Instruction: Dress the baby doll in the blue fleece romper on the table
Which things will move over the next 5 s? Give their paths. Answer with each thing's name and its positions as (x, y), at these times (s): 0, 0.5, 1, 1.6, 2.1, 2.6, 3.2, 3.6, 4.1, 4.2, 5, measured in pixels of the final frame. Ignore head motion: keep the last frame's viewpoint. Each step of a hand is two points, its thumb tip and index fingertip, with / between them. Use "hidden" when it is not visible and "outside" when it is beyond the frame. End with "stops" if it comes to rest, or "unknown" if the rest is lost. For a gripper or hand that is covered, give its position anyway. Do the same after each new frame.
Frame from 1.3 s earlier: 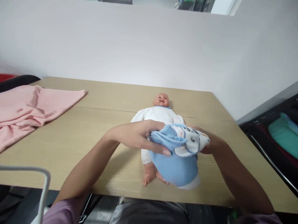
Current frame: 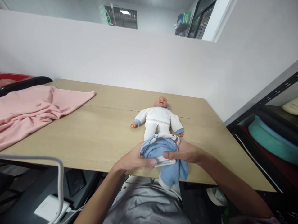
blue fleece romper: (164, 158) (161, 162) (160, 151) (156, 149) (156, 155) (155, 152) (157, 150) (158, 150) (159, 147) (159, 145) (159, 137)
left hand: (159, 165)/(163, 150) (152, 153)/(151, 147) (153, 144)/(151, 142) (148, 141)/(147, 140) (147, 146)/(148, 148) (147, 144)/(147, 136) (145, 143)/(148, 134) (146, 144)/(148, 134) (144, 142)/(147, 139) (146, 138)/(148, 138) (146, 121)/(145, 125)
right hand: (160, 159)/(153, 147) (159, 153)/(158, 149) (162, 145)/(162, 142) (152, 141)/(154, 139) (154, 146)/(153, 137) (157, 146)/(154, 133) (158, 144)/(154, 134) (158, 145)/(155, 132) (158, 142)/(155, 135) (159, 138)/(155, 136) (169, 128)/(169, 131)

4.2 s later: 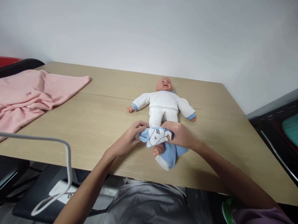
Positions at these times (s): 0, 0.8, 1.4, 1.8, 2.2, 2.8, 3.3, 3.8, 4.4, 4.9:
blue fleece romper: (164, 145) (164, 134) (166, 134) (169, 136) (168, 138) (170, 132) (169, 128) (172, 128) (176, 145) (176, 143)
left hand: (148, 136)/(151, 136) (148, 115)/(147, 119) (171, 125)/(171, 121) (167, 139)/(171, 135) (173, 126)/(178, 127) (168, 124)/(170, 130) (160, 132)/(169, 131) (170, 129)/(175, 129) (173, 147)/(169, 143) (173, 144)/(174, 134)
right hand: (164, 136)/(160, 133) (178, 125)/(177, 127) (177, 134)/(174, 127) (182, 130)/(176, 133) (179, 138)/(170, 134) (188, 137)/(178, 142) (185, 139)/(175, 140) (181, 129)/(178, 127) (185, 153)/(185, 152) (184, 149)/(183, 146)

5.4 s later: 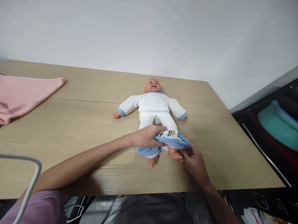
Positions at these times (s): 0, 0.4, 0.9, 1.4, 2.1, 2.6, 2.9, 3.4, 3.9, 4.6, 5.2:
blue fleece romper: (167, 142) (166, 141) (158, 137) (158, 135) (157, 130) (153, 135) (152, 134) (154, 130) (156, 130) (156, 131) (160, 129)
baby doll: (155, 113) (155, 113) (155, 113) (155, 113) (156, 114) (154, 121) (154, 121) (155, 120) (156, 120) (156, 121) (159, 121)
left hand: (164, 146)/(166, 140) (167, 147)/(164, 138) (148, 137)/(144, 133) (142, 124)/(140, 123) (141, 115)/(140, 114) (141, 113)/(141, 114) (144, 114)/(141, 117) (141, 109)/(139, 113) (141, 107)/(143, 110) (139, 116)/(142, 113) (143, 111)/(146, 112)
right hand: (177, 147)/(177, 141) (176, 151)/(178, 145) (172, 121)/(172, 123) (171, 122)/(172, 123) (172, 113)/(171, 117) (171, 115)/(172, 120) (165, 124)/(169, 124) (167, 115)/(169, 119) (173, 110)/(170, 112) (172, 119)/(170, 120) (176, 112)/(172, 113)

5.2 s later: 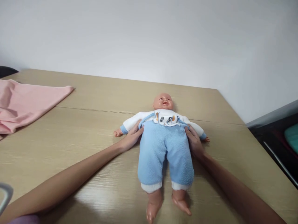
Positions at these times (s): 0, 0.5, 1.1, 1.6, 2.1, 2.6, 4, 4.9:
blue fleece romper: (165, 146) (164, 149) (166, 148) (166, 151) (166, 151) (165, 150) (160, 154) (161, 152)
baby doll: (165, 138) (164, 139) (165, 138) (165, 140) (165, 141) (164, 140) (162, 143) (162, 142)
left hand: (147, 125)/(151, 125) (145, 131)/(145, 131) (147, 126)/(145, 129) (145, 125)/(145, 129) (146, 123)/(146, 128) (142, 125)/(144, 126) (131, 134)/(134, 133) (142, 119)/(140, 122)
right hand: (184, 127)/(180, 127) (181, 130)/(182, 133) (184, 128)/(183, 132) (185, 129)/(187, 135) (187, 127)/(187, 132) (182, 122)/(180, 117) (150, 117)/(139, 116) (152, 115)/(153, 115)

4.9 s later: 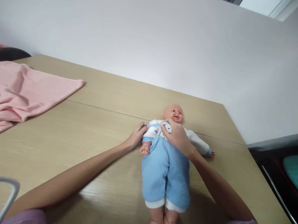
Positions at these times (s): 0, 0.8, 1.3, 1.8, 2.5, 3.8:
right hand: (161, 125)/(162, 125) (164, 121)/(166, 126) (167, 122)/(167, 126) (171, 128)/(171, 129) (194, 147)/(197, 137) (196, 145)/(193, 136)

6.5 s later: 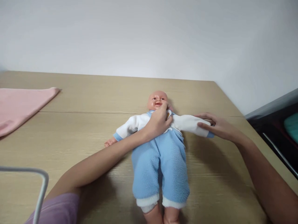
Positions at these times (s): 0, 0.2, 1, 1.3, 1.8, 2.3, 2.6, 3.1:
blue fleece romper: (160, 159) (160, 159) (159, 161) (160, 159) (160, 156) (156, 160) (151, 162) (147, 159)
baby doll: (160, 146) (159, 146) (159, 148) (159, 147) (159, 145) (156, 147) (152, 146) (148, 144)
left hand: (169, 116)/(172, 112) (174, 116)/(174, 112) (183, 132)/(182, 130) (177, 129)/(180, 126) (186, 130)/(188, 117) (181, 115)/(179, 105) (165, 102)/(159, 98) (145, 95)/(147, 95)
right hand: (196, 124)/(193, 118) (194, 125)/(190, 121) (185, 135)/(185, 136) (185, 133)/(183, 130) (200, 130)/(205, 118) (181, 140)/(178, 130) (170, 138)/(166, 130) (163, 128)/(158, 128)

